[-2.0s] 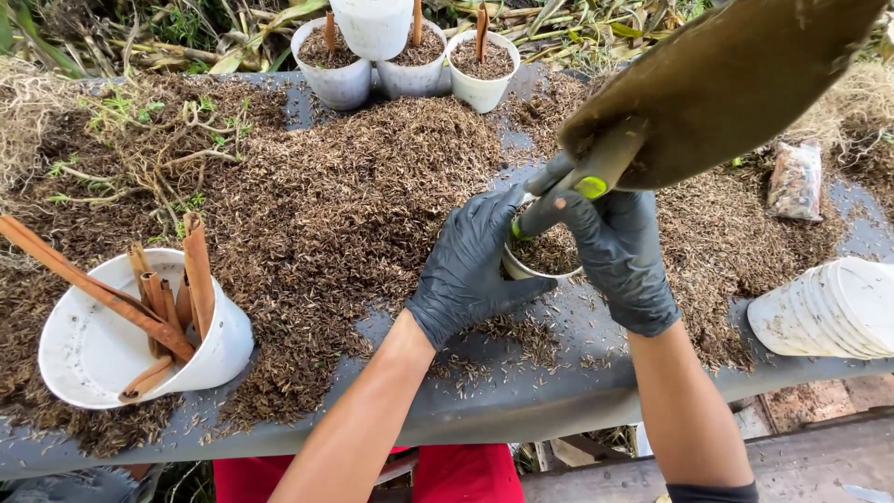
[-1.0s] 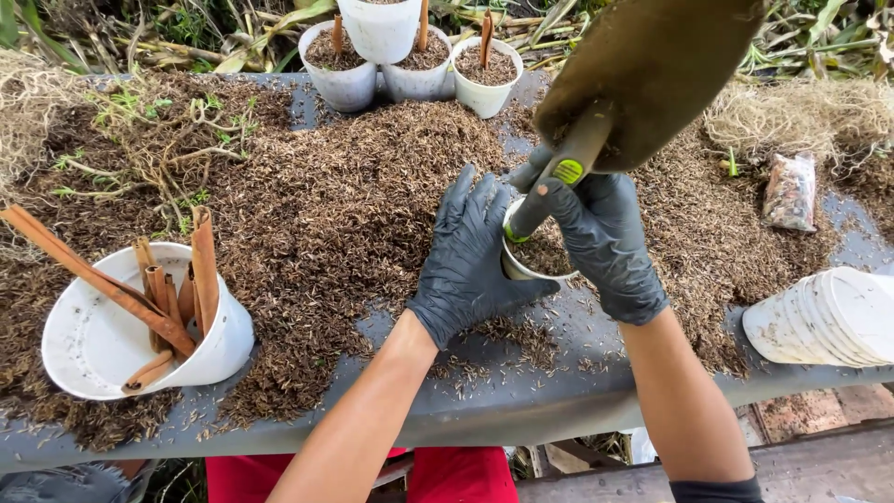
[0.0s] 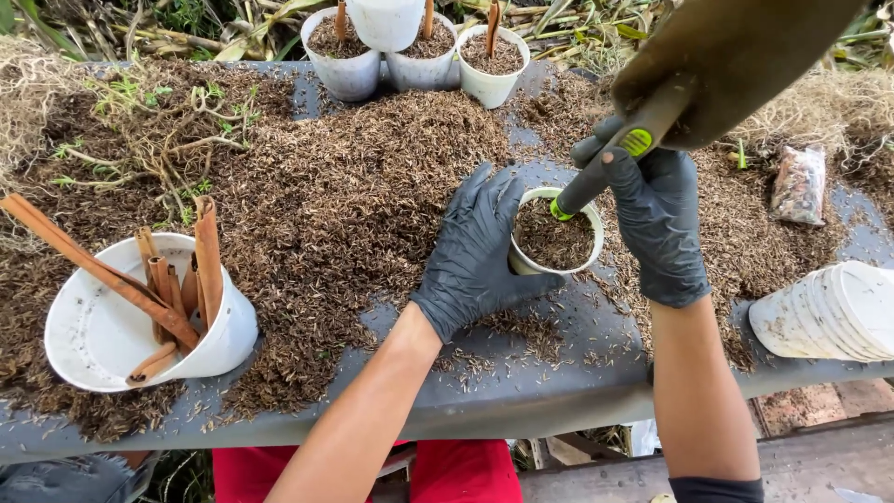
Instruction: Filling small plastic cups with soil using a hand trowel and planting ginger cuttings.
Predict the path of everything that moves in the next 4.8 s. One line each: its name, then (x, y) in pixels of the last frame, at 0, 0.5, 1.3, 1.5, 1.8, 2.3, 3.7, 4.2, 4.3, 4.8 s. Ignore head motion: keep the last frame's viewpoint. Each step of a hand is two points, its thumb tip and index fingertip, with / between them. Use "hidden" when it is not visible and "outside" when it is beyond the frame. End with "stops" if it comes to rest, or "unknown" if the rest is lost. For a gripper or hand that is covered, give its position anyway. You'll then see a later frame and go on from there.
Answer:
hand trowel with grey and green handle: (682, 87) (717, 97) (741, 120) (724, 121) (739, 136) (688, 158) (705, 223) (715, 234) (719, 236) (722, 241)
left hand: (566, 279)/(526, 178) (561, 280)/(529, 205) (560, 280)/(544, 200) (562, 281)/(558, 203) (560, 278)/(552, 201) (564, 282)/(537, 186) (563, 294)/(571, 236) (563, 252)/(554, 195) (551, 246)/(548, 200) (209, 351)/(186, 341)
right hand: (581, 145)/(589, 130) (607, 153)/(614, 143) (653, 182)/(645, 155) (634, 187)/(624, 167) (644, 201)/(634, 176) (609, 229)/(597, 222) (702, 239)/(730, 260) (703, 263)/(736, 270) (703, 269)/(739, 273) (720, 261)/(752, 267)

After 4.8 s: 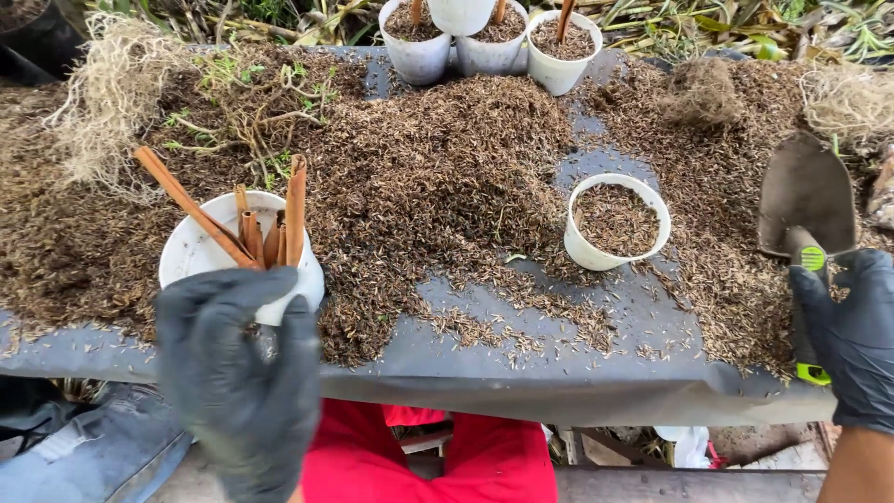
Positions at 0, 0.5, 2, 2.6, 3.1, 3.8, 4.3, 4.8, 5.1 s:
thin yellowish-tan cutting: hidden hidden hidden (204, 218) (235, 223) (431, 247) (508, 210) (492, 170) (485, 143)
thin yellowish-tan cutting: hidden hidden hidden (211, 214) (245, 221) (439, 240) (517, 204) (505, 170) (496, 142)
left hand: (299, 292)/(283, 279) (207, 276)/(192, 277) (235, 210)/(231, 179) (155, 174)/(165, 151) (199, 179)/(199, 148) (403, 211)/(417, 180) (496, 178)/(506, 147) (494, 174)/(493, 166) (483, 144)/(489, 142)
right hand: (800, 264)/(839, 273) (693, 291)/(705, 271) (621, 300)/(638, 298) (629, 298)/(633, 290) (627, 297)/(633, 289) (627, 298)/(633, 287) (524, 236)/(523, 212) (495, 189)/(498, 182) (473, 157)/(484, 146)

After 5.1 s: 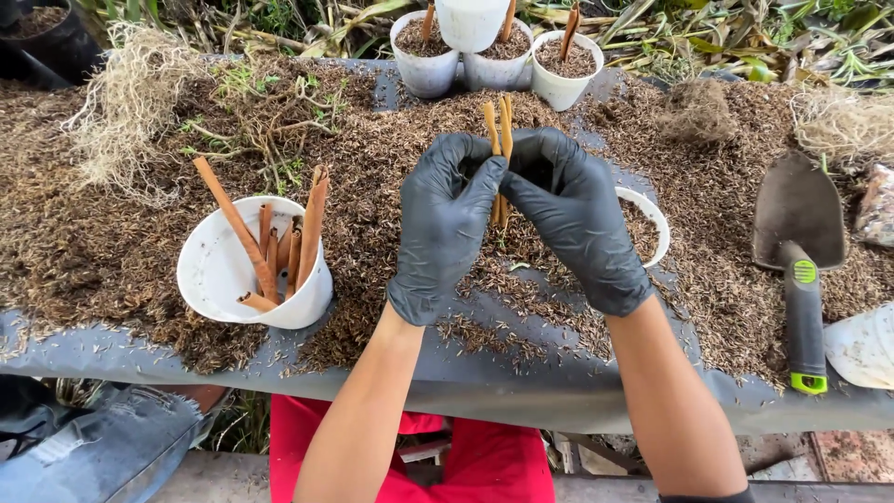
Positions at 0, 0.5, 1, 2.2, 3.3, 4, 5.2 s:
thin yellowish-tan cutting: (494, 156) (483, 165) (490, 171) (458, 171) (439, 179) (466, 182) (456, 182)
thin yellowish-tan cutting: (506, 156) (494, 165) (498, 168) (488, 176) stops
left hand: (493, 158)/(499, 156) (479, 189)/(484, 185) (475, 211)/(475, 202) (455, 209)/(462, 210) (444, 204)/(445, 204) (458, 220)/(457, 202) (447, 211)/(442, 204)
right hand: (483, 170)/(494, 159) (476, 185)/(486, 164) (475, 198)/(484, 175) (480, 184)/(474, 172) (491, 175)/(492, 163) (489, 175)/(489, 163) (485, 178)/(488, 164)

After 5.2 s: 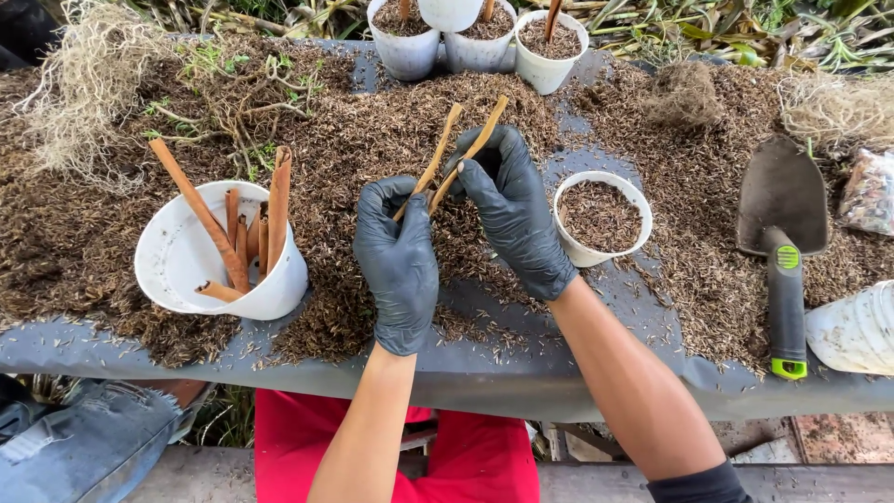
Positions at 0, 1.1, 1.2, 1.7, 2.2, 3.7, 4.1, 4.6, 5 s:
thin yellowish-tan cutting: (430, 165) (438, 174) (441, 176) (476, 173) (474, 171) (477, 144) (456, 146) (467, 79) (470, 85)
thin yellowish-tan cutting: (468, 156) (468, 159) (467, 159) (489, 150) (485, 151) (482, 150) (493, 145) (522, 124) (525, 122)
left hand: (422, 195)/(416, 188) (422, 207)/(418, 196) (431, 210)/(428, 198) (465, 244)/(463, 207) (304, 264)/(304, 243) (463, 187)/(474, 179) (463, 171)/(470, 165) (482, 102)/(490, 79) (490, 113)/(492, 78)
right hand: (460, 161)/(463, 145) (460, 167)/(464, 145) (461, 171)/(464, 147) (483, 148)/(478, 139) (475, 153)/(483, 141) (470, 159)/(475, 145) (487, 138)/(481, 121) (518, 127)/(512, 107) (520, 125)/(517, 101)

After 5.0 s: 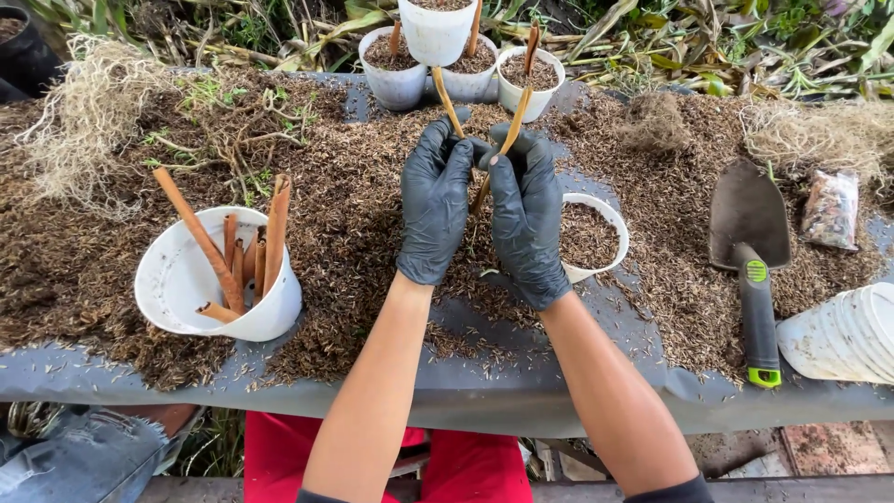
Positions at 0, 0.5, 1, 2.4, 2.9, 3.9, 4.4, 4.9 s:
thin yellowish-tan cutting: (453, 117) (474, 132) (506, 149) (559, 178) (606, 175) (592, 189) (594, 197) (595, 205)
thin yellowish-tan cutting: (503, 151) (678, 102) (629, 153) hidden (603, 175) stops
left hand: (471, 142)/(472, 111) (480, 156)/(489, 129) (505, 174)/(520, 149) (568, 201)/(565, 177) (564, 220)/(566, 193) (588, 281)/(582, 220) (592, 273)/(587, 218) (591, 271)/(585, 216)
right hand: (498, 154)/(496, 132) (655, 105)/(660, 85) (624, 174)/(628, 155) (560, 185)/(564, 172) (600, 166)/(611, 168) (576, 189)/(592, 189) (580, 201)/(596, 202) (587, 205)/(600, 211)

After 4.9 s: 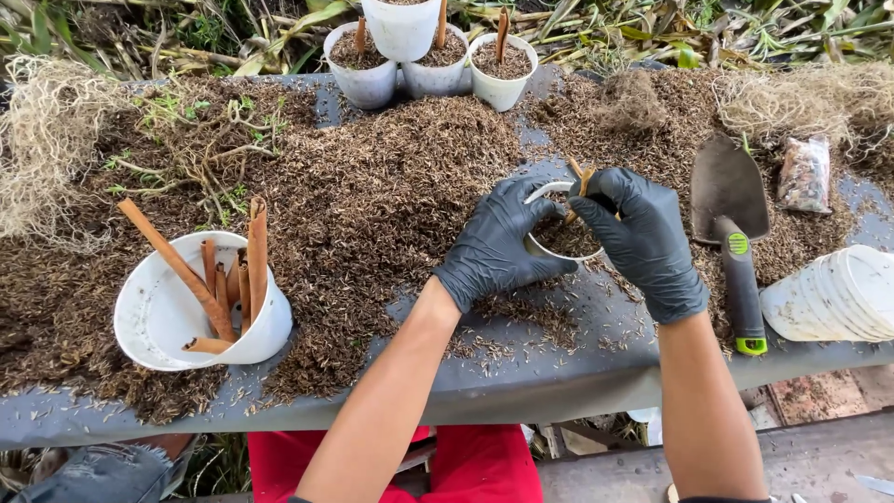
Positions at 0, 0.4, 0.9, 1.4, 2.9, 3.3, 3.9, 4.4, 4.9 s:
left hand: (579, 261)/(569, 206) (580, 264)/(569, 210) (578, 266)/(571, 209) (577, 264)/(568, 209) (572, 257)/(560, 231) (549, 231)/(538, 223) (545, 206)/(547, 187) (565, 231)/(550, 235) (567, 242)/(565, 230)
right hand: (570, 196)/(583, 201) (571, 194)/(584, 199) (571, 204)/(581, 204) (572, 206)/(586, 206) (597, 222)/(593, 230) (598, 221)/(590, 228) (597, 234)/(591, 232) (596, 250)/(581, 229) (599, 237)/(578, 207)

